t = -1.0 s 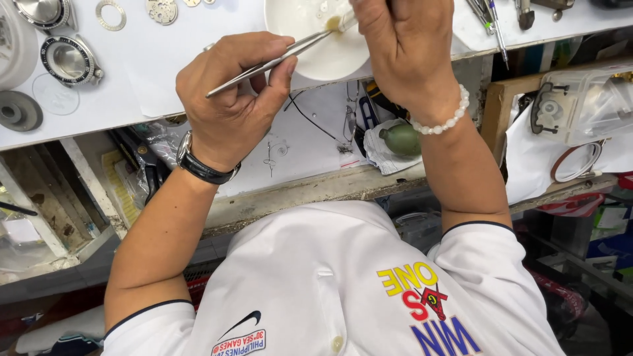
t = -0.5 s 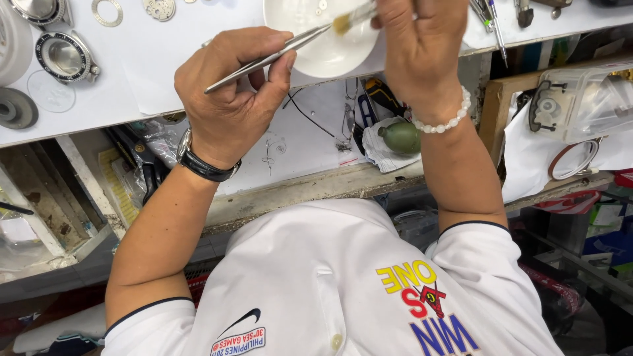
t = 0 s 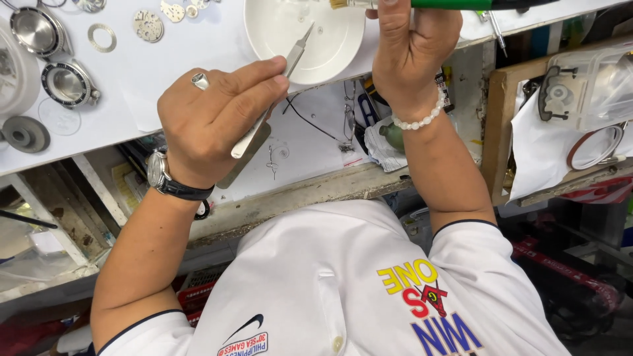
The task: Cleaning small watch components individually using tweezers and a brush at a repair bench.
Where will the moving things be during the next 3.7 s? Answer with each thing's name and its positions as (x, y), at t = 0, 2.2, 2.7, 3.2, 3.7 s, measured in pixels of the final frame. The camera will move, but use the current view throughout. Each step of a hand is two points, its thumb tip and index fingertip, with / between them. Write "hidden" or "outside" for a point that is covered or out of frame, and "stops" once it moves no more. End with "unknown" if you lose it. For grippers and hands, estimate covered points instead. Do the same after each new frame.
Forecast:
metal tweezers: (274, 91) hidden hidden hidden (208, 53)
green-handled brush: (440, 2) (433, 5) (421, 10) outside outside
right hand: outside outside/(375, 1) outside/(367, 8) outside outside

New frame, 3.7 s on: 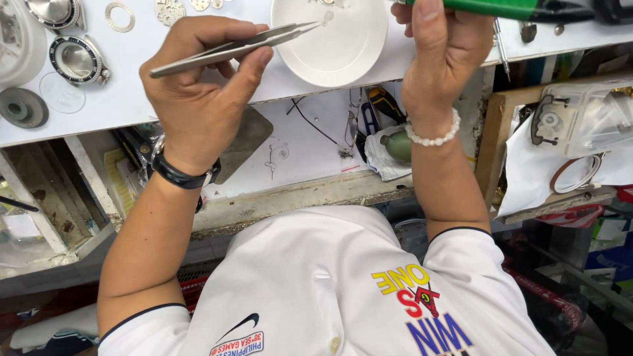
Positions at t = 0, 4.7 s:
metal tweezers: (237, 47) (295, 87)
left hand: (265, 46)/(246, 31) (301, 82)/(298, 91)

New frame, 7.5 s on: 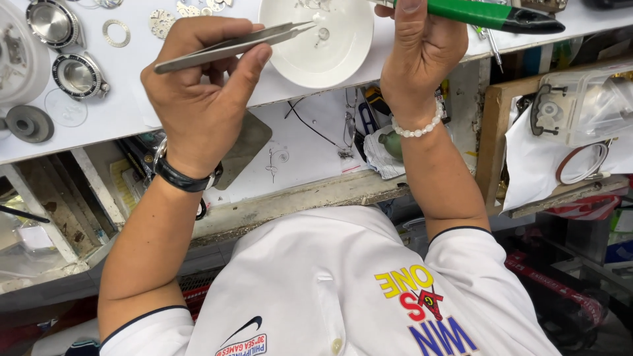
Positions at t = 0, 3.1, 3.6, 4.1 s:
metal tweezers: (235, 45) (264, 72) (202, 85) (90, 49)
green-handled brush: (459, 10) hidden hidden outside
tiny silver watch gear: (323, 34) (316, 54) (276, 43) hidden
left hand: (265, 44)/(247, 33) (285, 53)/(275, 64) (226, 63)/(214, 64) (121, 32)/(88, 45)

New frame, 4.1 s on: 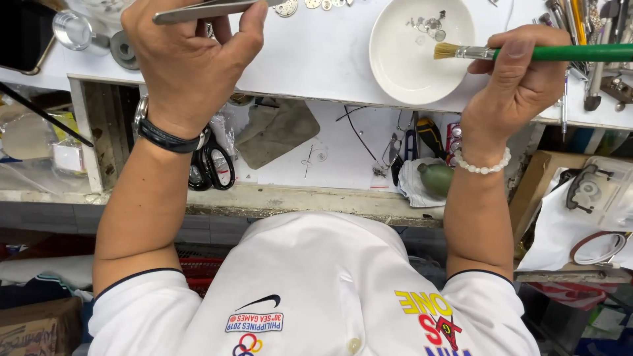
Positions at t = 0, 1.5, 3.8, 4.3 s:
metal tweezers: (229, 6) (371, 65) (382, 105) (321, 98)
green-handled brush: (549, 52) (552, 64) (481, 44) (555, 52)
left hand: outside/(231, 1) (389, 66)/(386, 50) (382, 84)/(392, 92) (319, 91)/(333, 89)
right hand: (528, 44)/(503, 43) (508, 51)/(506, 28) (471, 35)/(472, 64) (523, 39)/(498, 40)

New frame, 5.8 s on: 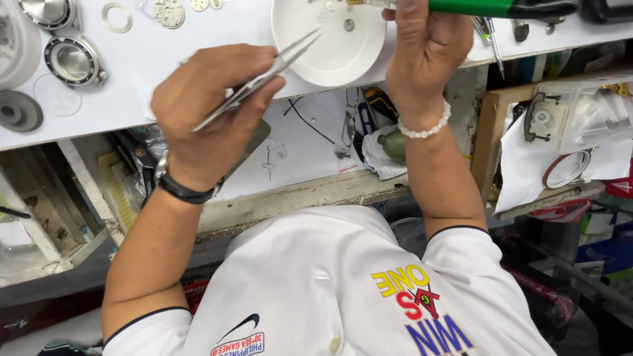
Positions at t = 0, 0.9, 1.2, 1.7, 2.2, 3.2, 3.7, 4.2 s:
metal tweezers: (258, 80) (268, 60) (282, 60) (288, 61) (281, 67) (256, 51) (253, 71) (255, 73)
green-handled brush: (461, 4) (435, 15) (412, 17) (410, 14) hidden (443, 15) (401, 9) (359, 4)
left hand: (279, 75)/(263, 64) (284, 52)/(279, 47) (290, 51)/(291, 49) (273, 46)/(296, 45) (293, 55)/(292, 49) (277, 42)/(268, 33) (274, 58)/(266, 55) (274, 61)/(265, 56)
right hand: (414, 4)/outside (390, 5)/outside (371, 5)/(363, 1) (373, 2)/outside unknown

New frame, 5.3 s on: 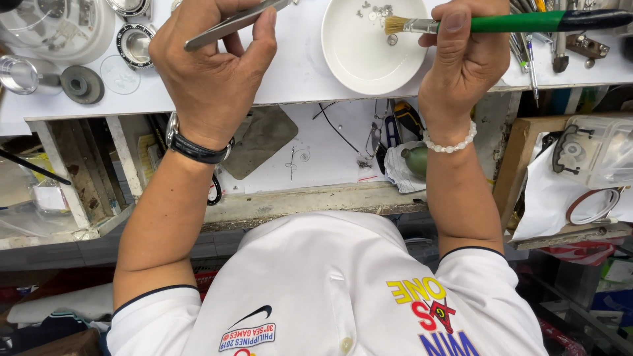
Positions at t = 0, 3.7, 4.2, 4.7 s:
metal tweezers: (247, 17) (330, 101) (335, 99) (290, 33)
green-handled brush: (514, 22) hidden hidden (463, 31)
small round metal watch wheel: (392, 40) hidden hidden (368, 44)
left hand: (267, 8)/(255, 8) (335, 84)/(339, 90) (341, 88)/(344, 94) (320, 29)/(310, 32)

